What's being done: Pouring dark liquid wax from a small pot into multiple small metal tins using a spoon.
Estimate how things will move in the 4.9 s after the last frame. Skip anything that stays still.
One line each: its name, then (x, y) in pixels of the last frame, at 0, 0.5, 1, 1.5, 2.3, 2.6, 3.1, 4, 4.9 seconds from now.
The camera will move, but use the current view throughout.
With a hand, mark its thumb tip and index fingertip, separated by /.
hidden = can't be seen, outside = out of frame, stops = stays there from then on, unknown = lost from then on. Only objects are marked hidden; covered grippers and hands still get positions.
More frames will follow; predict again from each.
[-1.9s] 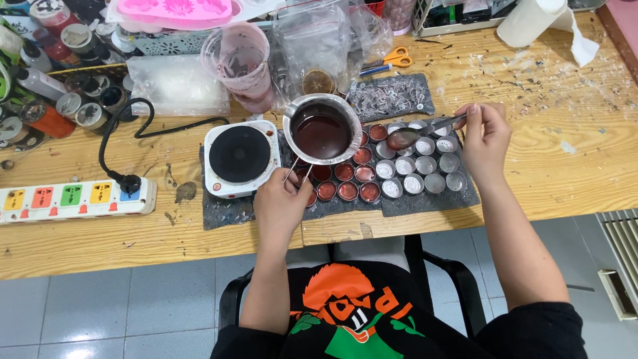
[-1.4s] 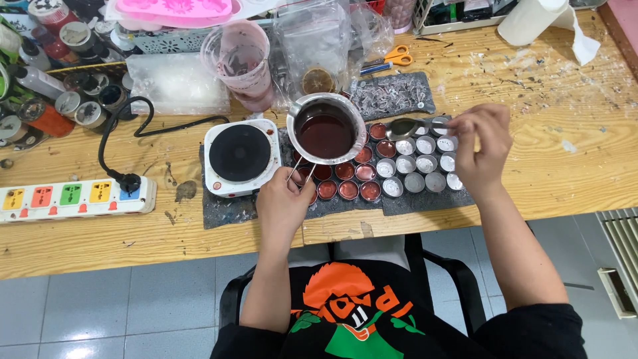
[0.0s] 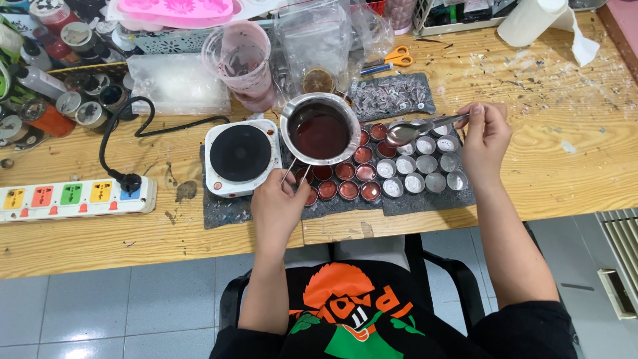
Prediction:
small steel melting pot: (320, 129) (330, 132) (368, 138) (358, 141) (331, 133) (337, 135) (364, 142) (336, 134) (378, 146)
metal spoon: (427, 127) (430, 122) (401, 139) (412, 138) (430, 141) (433, 135) (399, 145) (426, 146) (411, 150)
left hand: (306, 184)/(294, 186) (314, 186)/(303, 188) (345, 191)/(331, 193) (337, 192)/(324, 194) (314, 187)/(303, 188) (319, 189)/(308, 191) (341, 193)/(327, 195) (319, 188)/(307, 189) (352, 198)/(339, 196)
right hand: (476, 106)/(462, 114) (493, 96)/(475, 106) (425, 129)/(418, 133) (466, 106)/(451, 117) (470, 130)/(460, 139) (484, 127)/(471, 132) (424, 131)/(417, 136) (473, 129)/(460, 136) (435, 135)/(425, 139)

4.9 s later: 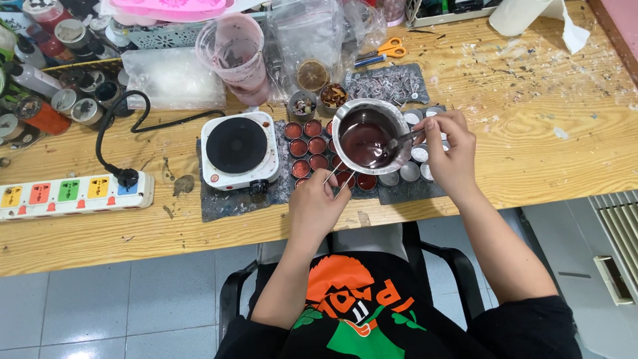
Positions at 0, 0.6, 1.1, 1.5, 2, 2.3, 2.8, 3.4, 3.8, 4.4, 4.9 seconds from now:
small steel melting pot: (371, 137) (350, 135) (334, 130) (340, 132) (369, 139) (368, 139) (336, 129) (331, 129) (329, 128) (333, 125) (361, 115)
metal spoon: (404, 139) (420, 142) (425, 150) (429, 148) (400, 140) (404, 141) (428, 146) (429, 144) (418, 137) (421, 153) (399, 111)
left hand: (346, 189)/(333, 187) (331, 187)/(320, 188) (317, 182)/(306, 185) (323, 183)/(310, 187) (344, 190)/(331, 189) (345, 191)/(331, 190) (320, 183)/(308, 185) (315, 181)/(303, 184) (313, 181)/(302, 183) (316, 178)/(305, 180) (340, 168)/(327, 168)
right hand: (427, 123)/(417, 128) (477, 111)/(460, 120) (466, 132)/(455, 140) (466, 134)/(452, 142) (427, 127)/(419, 131) (450, 114)/(437, 123) (482, 119)/(467, 127) (483, 121)/(467, 129) (465, 119)/(453, 126) (458, 147)/(451, 155) (435, 103)/(425, 107)

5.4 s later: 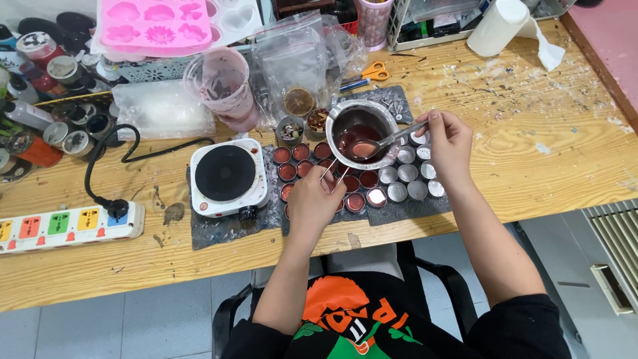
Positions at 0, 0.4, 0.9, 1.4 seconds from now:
small steel melting pot: (362, 135) (344, 134) (327, 133) (323, 131)
metal spoon: (391, 138) (406, 125) (416, 123) (418, 114)
left hand: (343, 184)/(331, 185) (330, 184)/(317, 184) (313, 183)/(301, 186) (309, 184)/(297, 188)
right hand: (433, 113)/(419, 122) (458, 99)/(442, 108) (458, 103)/(445, 111) (458, 104)/(447, 111)

